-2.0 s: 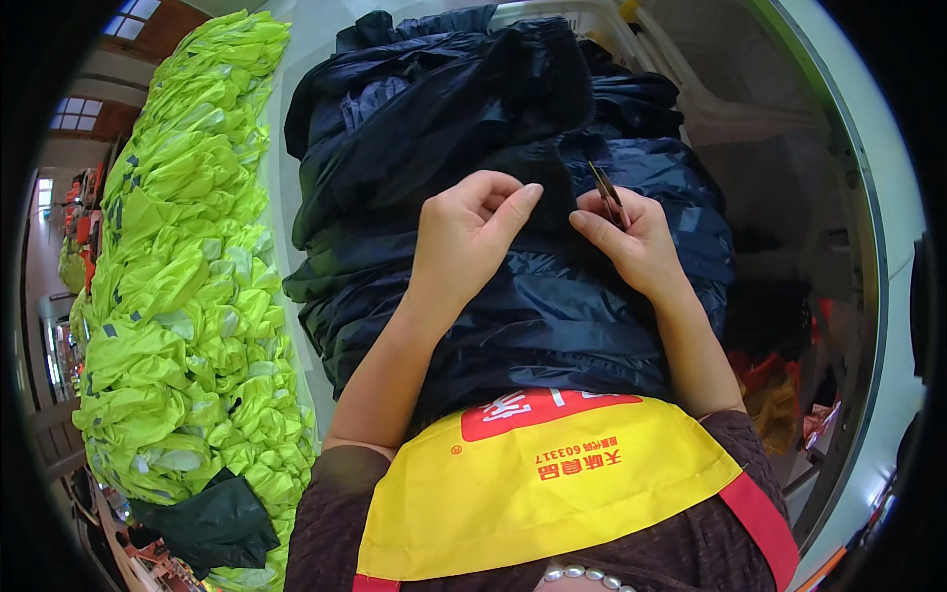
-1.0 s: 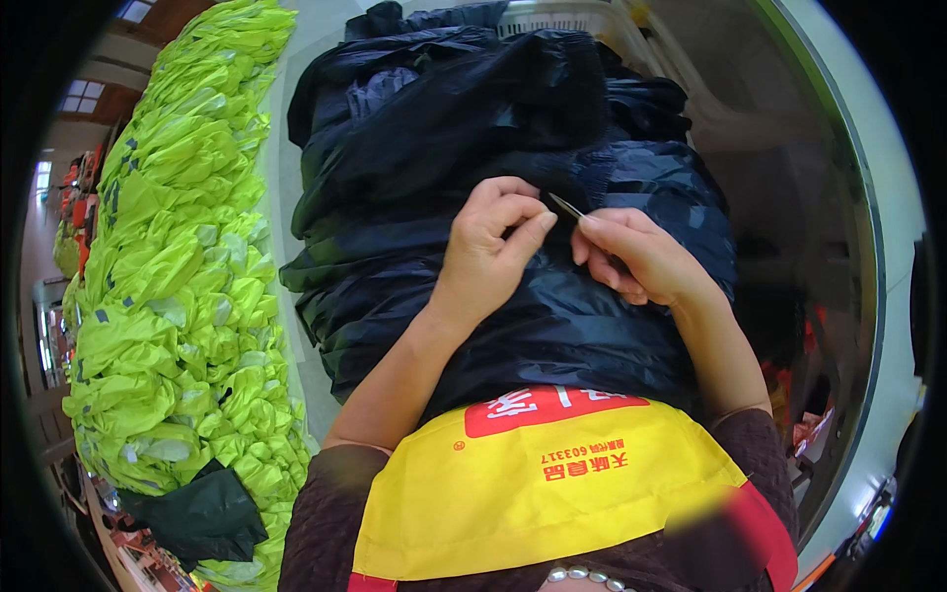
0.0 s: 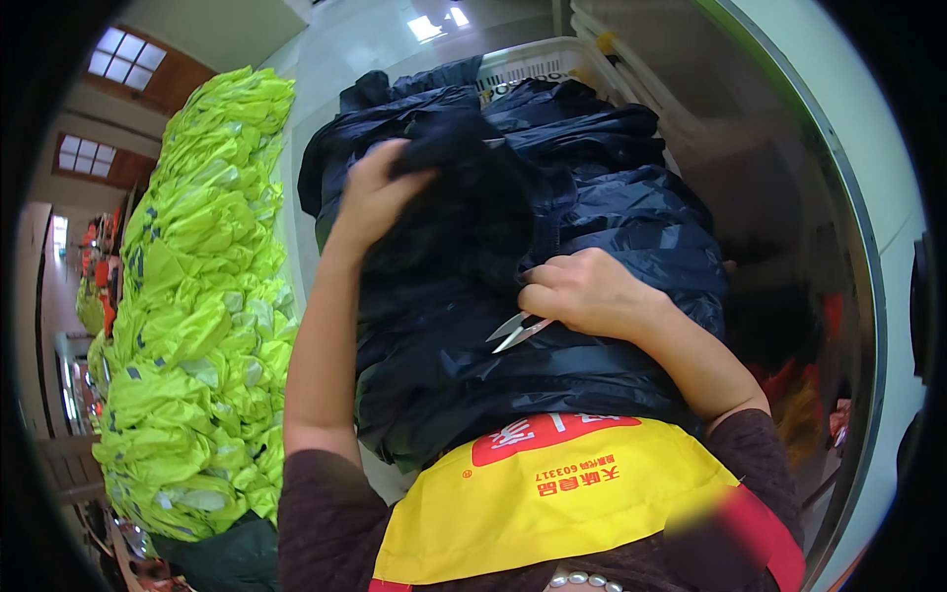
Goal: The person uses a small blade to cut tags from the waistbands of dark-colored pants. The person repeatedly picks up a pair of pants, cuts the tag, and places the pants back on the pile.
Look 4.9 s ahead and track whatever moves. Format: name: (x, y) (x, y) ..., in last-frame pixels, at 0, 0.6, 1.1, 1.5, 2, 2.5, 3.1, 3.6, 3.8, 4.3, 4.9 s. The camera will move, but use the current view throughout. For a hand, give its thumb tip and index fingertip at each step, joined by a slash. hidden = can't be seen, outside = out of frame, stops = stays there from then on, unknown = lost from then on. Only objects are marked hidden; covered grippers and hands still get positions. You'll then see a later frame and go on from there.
small thread snips: (522, 327) (544, 222) (616, 191) (661, 162) (739, 185) (611, 263) (698, 322) (675, 297) (759, 183) (744, 243) (600, 363)
dark navy pants: (451, 222) (435, 302) (453, 290) (488, 272) (498, 274) (486, 249) (501, 281) (487, 265) (460, 243) (557, 264) (582, 275)
left hand: (419, 181)/(414, 158) (427, 437)/(417, 417) (493, 371)/(489, 318) (604, 414)/(614, 347) (654, 380)/(655, 332) (524, 303)/(546, 288) (381, 295)/(387, 249) (322, 271)/(325, 254) (195, 308)/(189, 288) (409, 204)/(413, 184) (561, 229)/(551, 183)
right hand: (533, 313)/(535, 303) (549, 258)/(549, 215) (583, 212)/(589, 190) (632, 164)/(639, 152) (744, 206)/(744, 196) (616, 265)/(603, 242) (696, 318)/(666, 299) (668, 282)/(642, 266) (719, 194)/(696, 161) (726, 248)/(718, 247) (612, 349)/(598, 316)

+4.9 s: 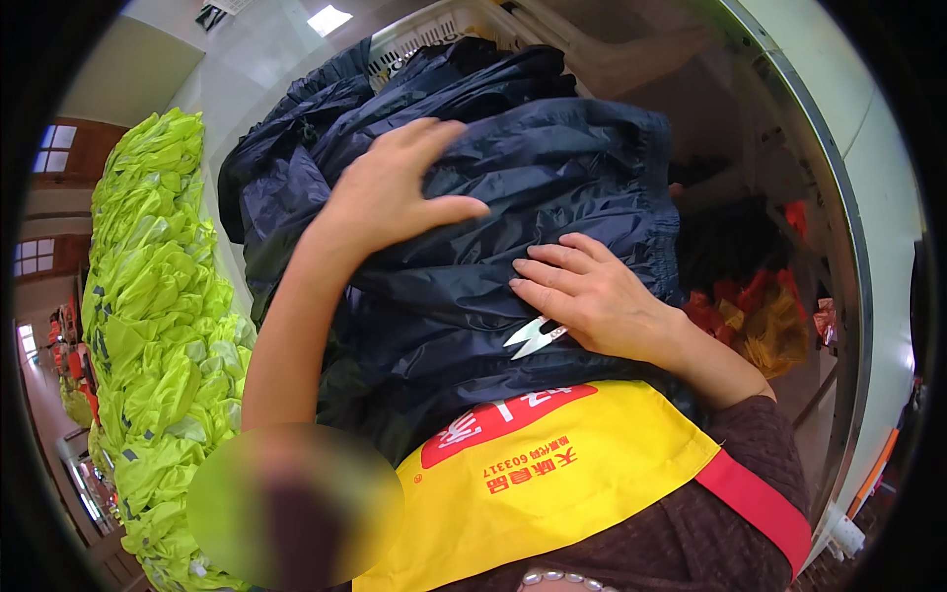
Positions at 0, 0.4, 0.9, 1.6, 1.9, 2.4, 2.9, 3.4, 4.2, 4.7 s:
small thread snips: (539, 334) (565, 360) (630, 337) (496, 247) (546, 219) (531, 199) (536, 200) (557, 41) (592, 143) (518, 282)
dark navy pants: (496, 244) (507, 238) (507, 249) (381, 276) (412, 275) (405, 271) (447, 238) (471, 267) (534, 347) (534, 347)
dark navy pants: (459, 95) (459, 95) (459, 95) (459, 95) (459, 95) (459, 95) (382, 83) (412, 250) (477, 225) (420, 233)
left hand: (460, 200)/(441, 152) (435, 155)/(442, 168) (446, 173)/(446, 170) (337, 207)/(341, 197) (289, 304)/(282, 319) (284, 367)/(279, 367) (316, 135)/(316, 149) (387, 453)/(413, 421) (415, 298)/(415, 232) (458, 135)/(451, 129)
right hand: (550, 316)/(523, 285) (566, 336)/(549, 314) (607, 312)/(590, 294) (492, 251)/(498, 248) (540, 240)/(533, 244) (526, 222)/(521, 234) (525, 221)/(517, 232) (545, 54)/(532, 30) (582, 137)/(578, 128) (534, 249)/(500, 221)

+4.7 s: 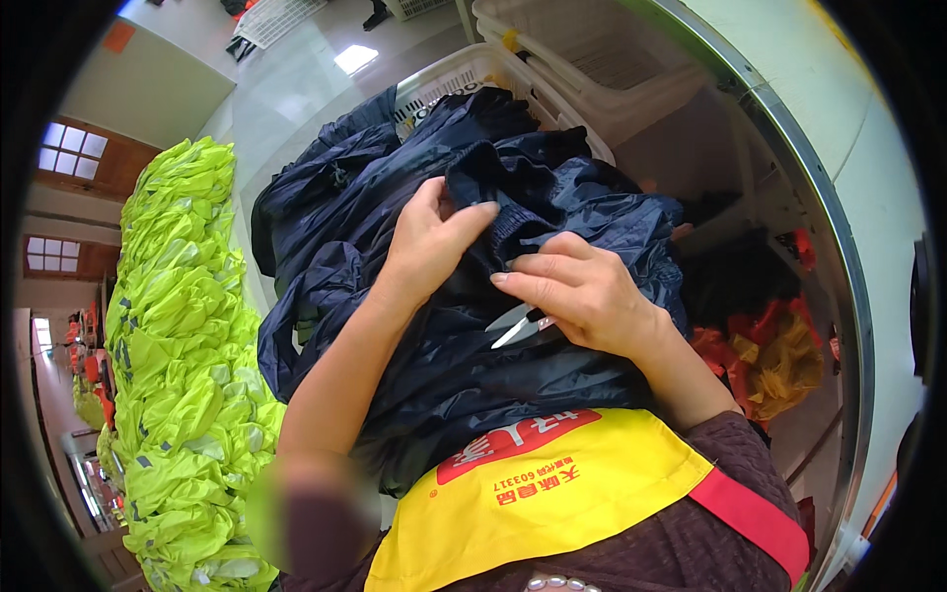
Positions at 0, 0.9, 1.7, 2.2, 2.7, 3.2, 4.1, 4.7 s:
small thread snips: (525, 324) (572, 261) (526, 92) (537, 136) (552, 127) (556, 157) (467, 157) (507, 166)
dark navy pants: (444, 281) (429, 301) (424, 273) (439, 305) (427, 301) (411, 271) (390, 292) (364, 298)
left hand: (476, 196)/(471, 188) (430, 234)/(490, 119) (469, 317)/(467, 296) (467, 255)/(457, 241) (445, 233)/(440, 223) (486, 331)/(464, 279) (501, 328)/(486, 319) (471, 273)/(476, 250)
right hand: (540, 295)/(510, 272) (574, 256)/(542, 251) (520, 131)/(507, 119) (514, 169)/(523, 156) (517, 161)/(531, 144) (517, 180)/(515, 174) (426, 187)/(452, 179) (471, 190)/(458, 185)

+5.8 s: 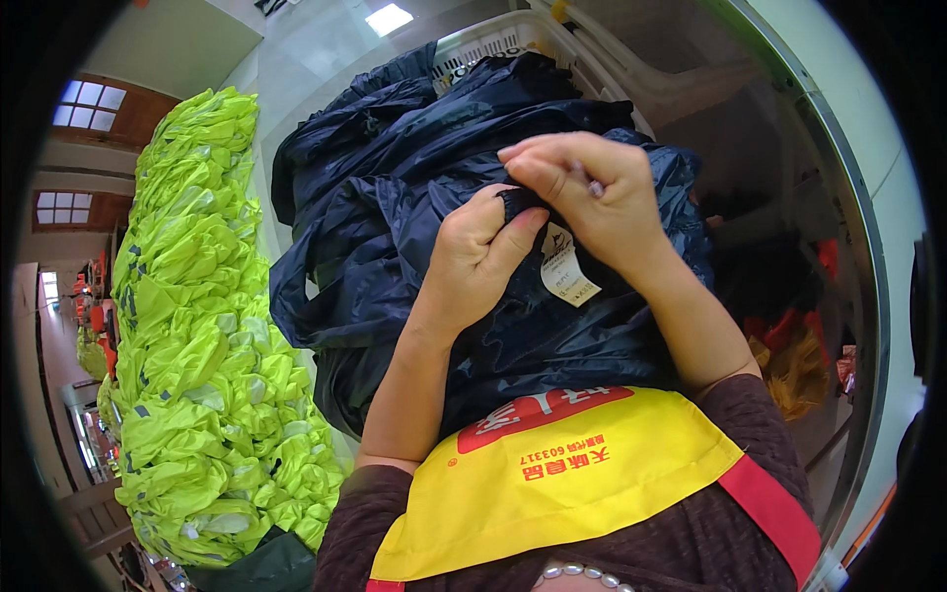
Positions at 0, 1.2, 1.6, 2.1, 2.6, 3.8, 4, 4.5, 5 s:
small thread snips: (586, 181) (545, 206) (568, 201) (548, 214) (553, 163) (559, 312) (478, 266) (527, 331) (520, 266)
dark navy pants: (407, 252) (406, 245) (406, 250) (411, 246) (407, 246) (362, 275) (364, 266) (371, 264) (379, 259)
left hand: (537, 217)/(534, 221) (533, 236)/(543, 228) (535, 240)/(541, 235) (547, 247)/(550, 244) (544, 265)/(543, 242) (445, 223)/(472, 211) (464, 220)/(482, 217) (460, 217)/(486, 207) (451, 215)/(477, 204)
right hand: (518, 168)/(520, 159) (563, 214)/(567, 212) (583, 210)/(590, 207) (564, 218)/(578, 214) (545, 191)/(542, 167) (516, 317)/(485, 298) (476, 253)/(454, 235) (519, 331)/(508, 315) (527, 291)/(540, 255)

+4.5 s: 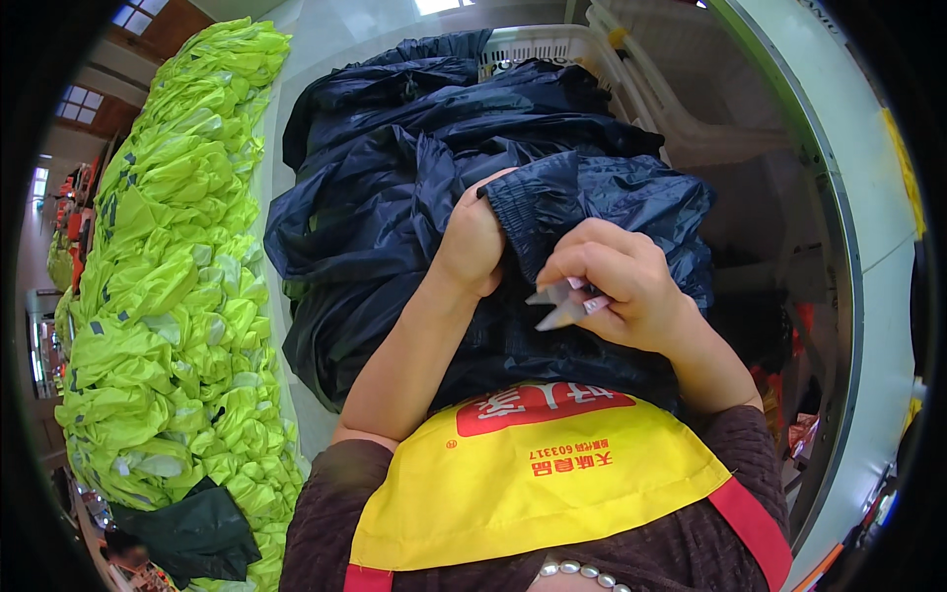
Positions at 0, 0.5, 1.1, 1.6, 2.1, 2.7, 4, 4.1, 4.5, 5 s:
small thread snips: (570, 302) (568, 243) (559, 238) (558, 238) (610, 241) hidden (494, 317) (509, 283) (658, 266) (655, 258)
dark navy pants: (414, 204) (421, 203) (425, 203) (430, 202) (433, 200) (483, 221) (408, 212) (406, 211) (469, 204) (487, 191)
left hand: (517, 185)/(546, 182) (505, 181)/(536, 178) (509, 180)/(540, 177) (514, 180)/(544, 177) (526, 184)/(550, 183) (499, 206)/(496, 175) (297, 255)/(294, 243) (298, 256)/(295, 244) (306, 262)/(303, 248) (303, 188)/(308, 161)
right hand: (560, 301)/(557, 282) (571, 268)/(587, 239) (561, 264)/(579, 237) (557, 263)/(574, 241) (562, 285)/(600, 235) (689, 250)/(681, 222) (540, 302)/(526, 269) (545, 279)/(531, 246) (642, 250)/(638, 234) (630, 261)/(640, 237)

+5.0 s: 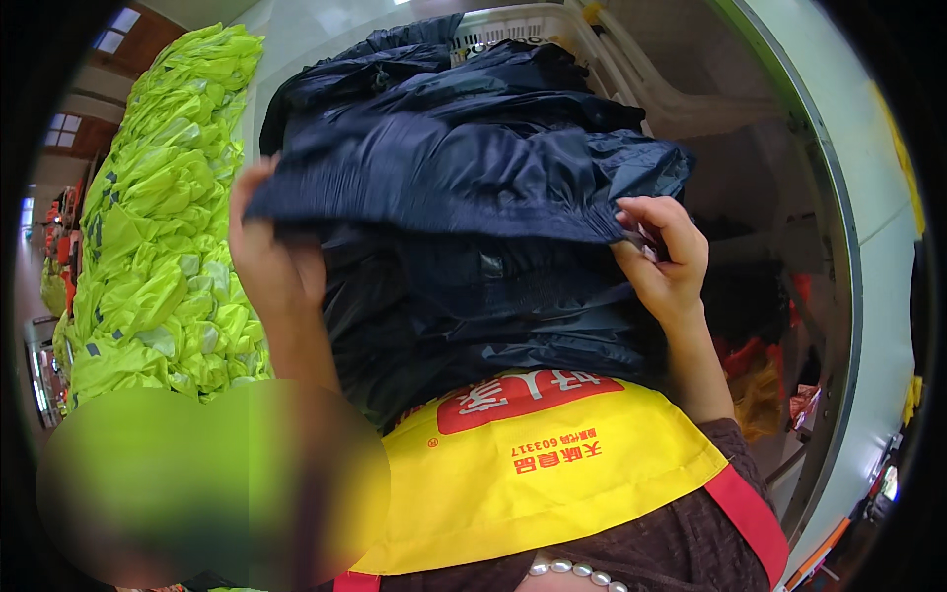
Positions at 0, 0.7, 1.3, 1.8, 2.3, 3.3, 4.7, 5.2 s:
small thread snips: (639, 237) (768, 275) (676, 174) (689, 157) (735, 159) (744, 215) (734, 183) (731, 186)
dark navy pants: (451, 178) (521, 186) (485, 184) (476, 205) (490, 185) (511, 176) (515, 212) (520, 197)
left hand: (264, 193)/(267, 164) (581, 275)/(608, 224) (526, 258)/(538, 218) (424, 139)/(423, 114) (324, 100)/(324, 130) (383, 146)/(393, 157) (464, 284)/(453, 275) (552, 276)/(562, 250)
right hand: (613, 241)/(622, 215) (740, 272)/(730, 270) (663, 187)/(648, 196) (670, 176)/(674, 186) (717, 162)/(694, 157) (736, 211)/(700, 193) (715, 181)/(705, 177) (713, 185)/(703, 181)

